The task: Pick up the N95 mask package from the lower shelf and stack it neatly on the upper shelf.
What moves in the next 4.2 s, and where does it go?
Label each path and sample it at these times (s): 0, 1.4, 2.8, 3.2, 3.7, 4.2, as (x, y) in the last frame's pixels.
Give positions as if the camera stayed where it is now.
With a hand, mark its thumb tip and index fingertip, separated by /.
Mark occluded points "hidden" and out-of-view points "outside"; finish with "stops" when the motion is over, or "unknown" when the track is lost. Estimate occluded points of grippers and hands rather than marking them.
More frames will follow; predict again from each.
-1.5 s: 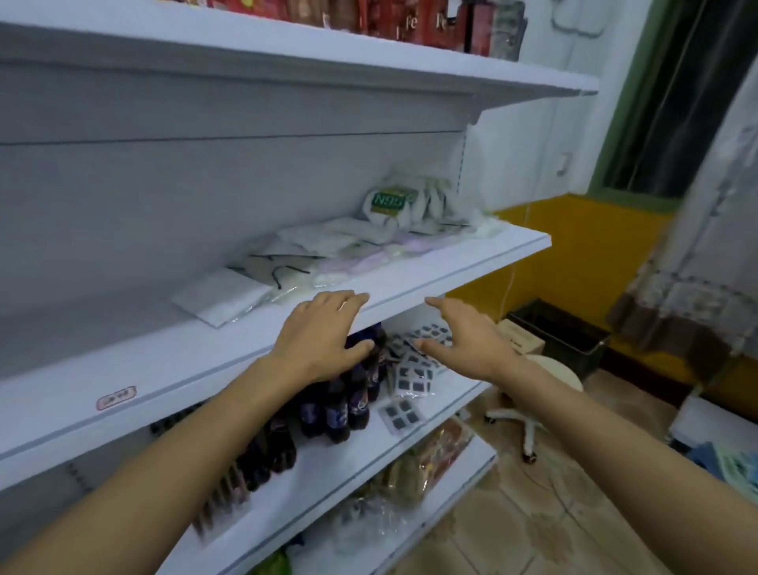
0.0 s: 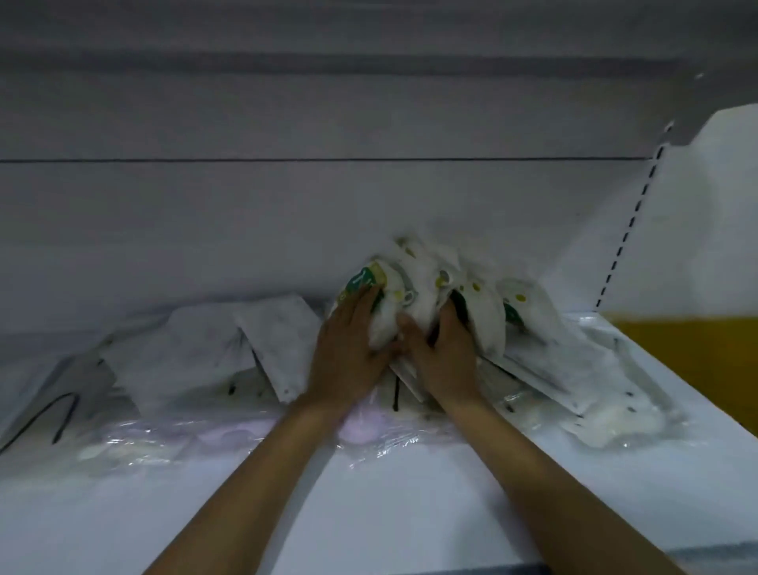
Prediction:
N95 mask package with green label: (372, 293) (359, 271) hidden hidden hidden hidden
N95 mask package with green label: (424, 279) (409, 259) hidden hidden hidden hidden
left hand: (402, 332)/(374, 284) (336, 290)/(340, 260) unknown
right hand: (398, 313)/(426, 290) (384, 290)/(400, 294) unknown

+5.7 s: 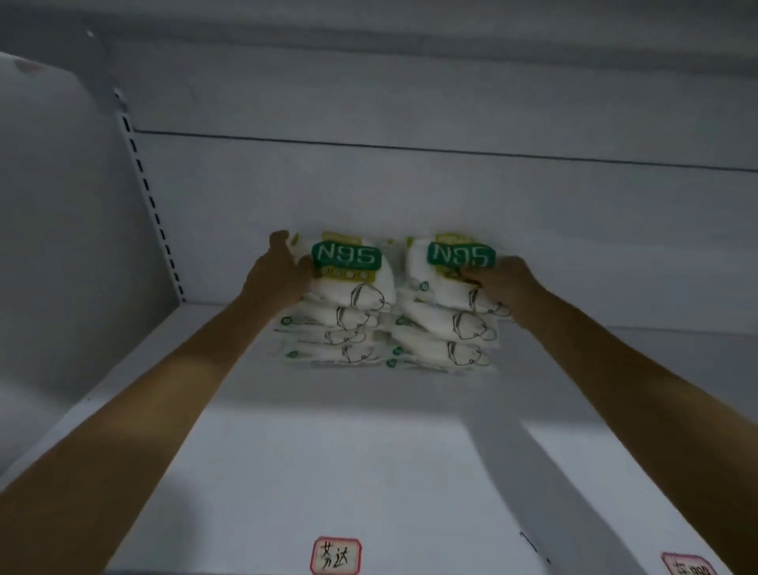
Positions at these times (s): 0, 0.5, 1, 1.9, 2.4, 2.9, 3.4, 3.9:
N95 mask package with green label: (456, 266) (439, 268) (430, 281) (445, 275) (517, 310) hidden hidden hidden
N95 mask package with green label: (343, 266) (331, 279) (333, 279) (348, 270) (402, 308) hidden hidden hidden
left hand: (311, 257)/(287, 233) (364, 282)/(362, 256) (368, 287)/(368, 261) (377, 270)/(367, 247) outside unknown
right hand: (459, 264)/(474, 269) (460, 255)/(515, 209) (409, 300)/(421, 261) (427, 245)/(451, 233) outside unknown

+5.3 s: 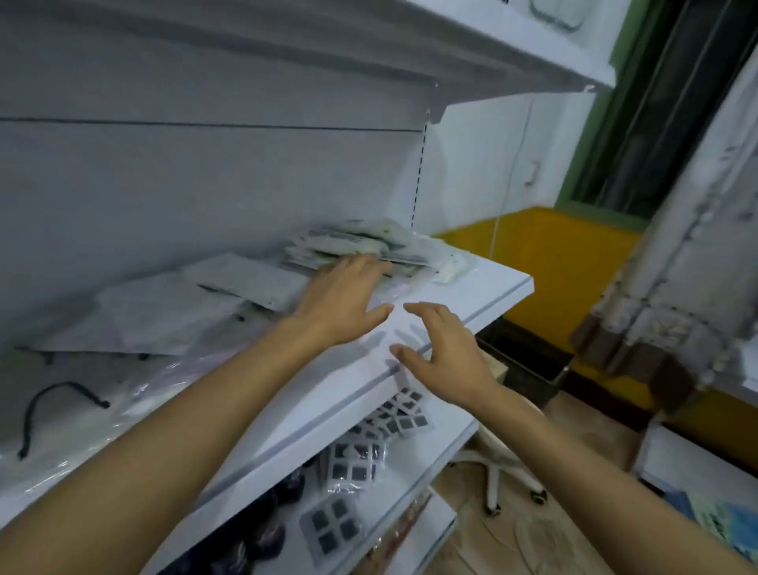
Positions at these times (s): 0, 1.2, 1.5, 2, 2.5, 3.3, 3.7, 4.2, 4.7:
N95 mask package with green label: (349, 243) (349, 243) (355, 240) (390, 212) (398, 200) hidden hidden hidden hidden
N95 mask package with green label: (388, 237) (388, 237) (381, 223) (415, 206) (428, 195) outside hidden hidden hidden
left hand: (391, 303)/(385, 262) (374, 271)/(342, 234) (366, 256)/(327, 238) (377, 201)/(376, 195) (404, 212)/(365, 171) unknown
right hand: (392, 340)/(406, 301) (372, 259)/(358, 221) (378, 235)/(366, 218) (391, 234)/(384, 199) (406, 214)/(402, 187) outside unknown

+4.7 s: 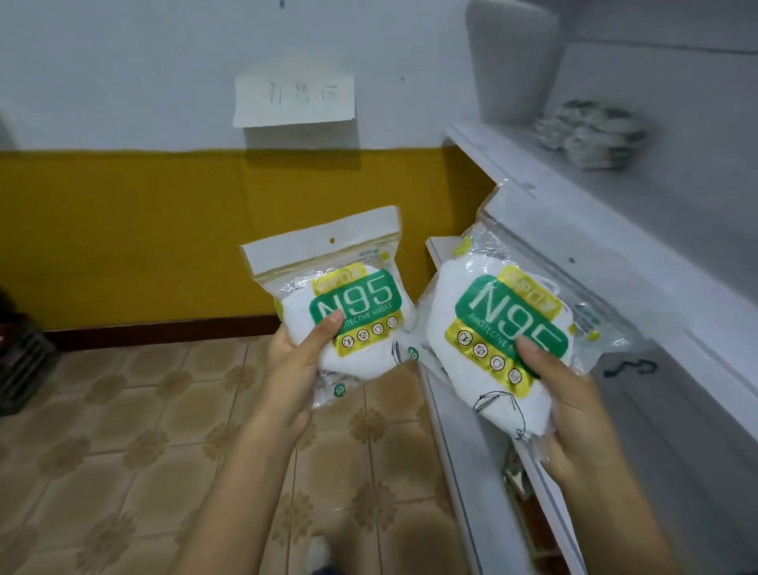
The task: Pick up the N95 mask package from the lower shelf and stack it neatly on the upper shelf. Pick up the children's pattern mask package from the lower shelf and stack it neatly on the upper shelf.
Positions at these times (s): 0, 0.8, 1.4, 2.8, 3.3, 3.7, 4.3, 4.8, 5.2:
N95 mask package with green label: (346, 303) (429, 161) (528, 97) (568, 92) (569, 94) (561, 79) (546, 71) hidden hidden
N95 mask package with green label: (515, 324) (464, 167) (559, 102) (603, 94) (602, 106) (598, 91) (574, 82) hidden hidden
left hand: (344, 319)/(338, 301) (434, 157)/(440, 164) (511, 105)/(511, 104) (582, 101)/(603, 104) (587, 108)/(605, 102) (580, 85)/(596, 94) (602, 92)/(637, 72) (608, 187)/(677, 165) (718, 332)/outside
right hand: (512, 340)/(496, 315) (467, 172)/(472, 171) (563, 110)/(575, 108) (602, 100)/(628, 88) (594, 116)/(619, 111) (594, 100)/(621, 94) (590, 100)/(637, 96) (617, 221)/(726, 192) (685, 397)/outside

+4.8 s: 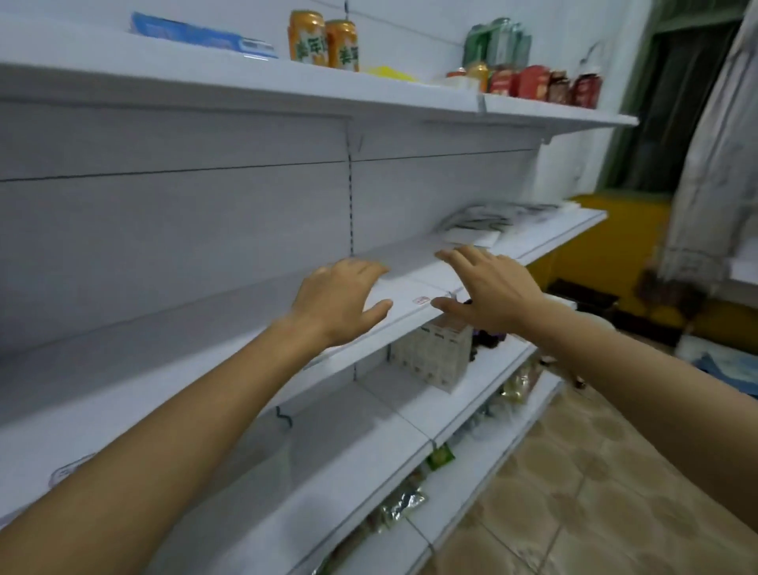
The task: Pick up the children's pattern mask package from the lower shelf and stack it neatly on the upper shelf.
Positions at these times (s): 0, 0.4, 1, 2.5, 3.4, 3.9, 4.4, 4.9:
children's pattern mask packets: (471, 237) (471, 237) (471, 237) (471, 237) (469, 231) (460, 225) (469, 211) (475, 209)
left hand: (392, 294)/(391, 254) (509, 277)/(509, 252) (585, 251)/(587, 235) (476, 237)/(461, 238) (486, 242)/(454, 232) (467, 241)/(447, 227) (488, 235)/(469, 223) (482, 221)/(452, 206)
right hand: (430, 297)/(436, 246) (530, 297)/(532, 258) (591, 259)/(599, 238) (469, 236)/(462, 241) (458, 222)/(456, 228) (461, 211)/(451, 222) (467, 210)/(453, 213) (467, 209)/(461, 204)

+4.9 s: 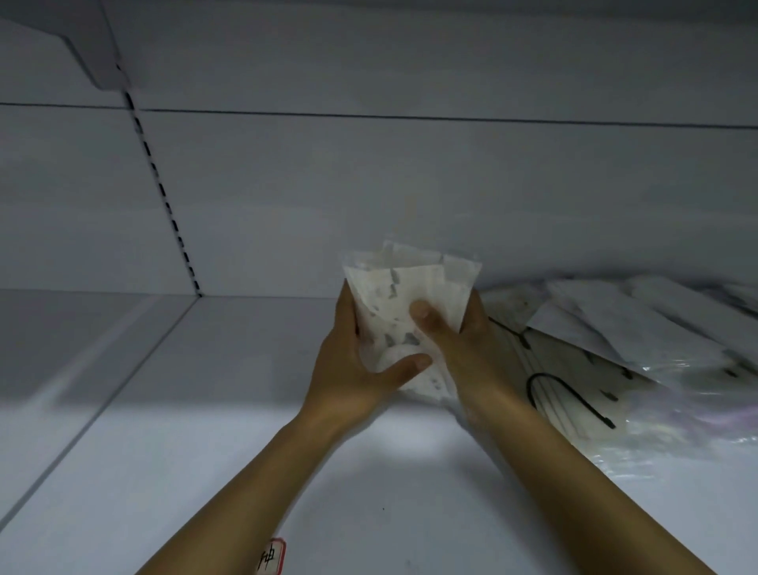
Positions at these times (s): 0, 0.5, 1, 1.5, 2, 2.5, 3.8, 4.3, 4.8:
children's pattern mask packets: (409, 318) (403, 322) (432, 321) (190, 543) hidden hidden outside outside outside
left hand: (432, 364)/(376, 277) (427, 374)/(392, 313) (390, 362)/(331, 327) outside/(124, 569) unknown
right hand: (401, 305)/(421, 279) (376, 349)/(389, 322) (398, 321)/(391, 332) (279, 453)/(235, 415) unknown

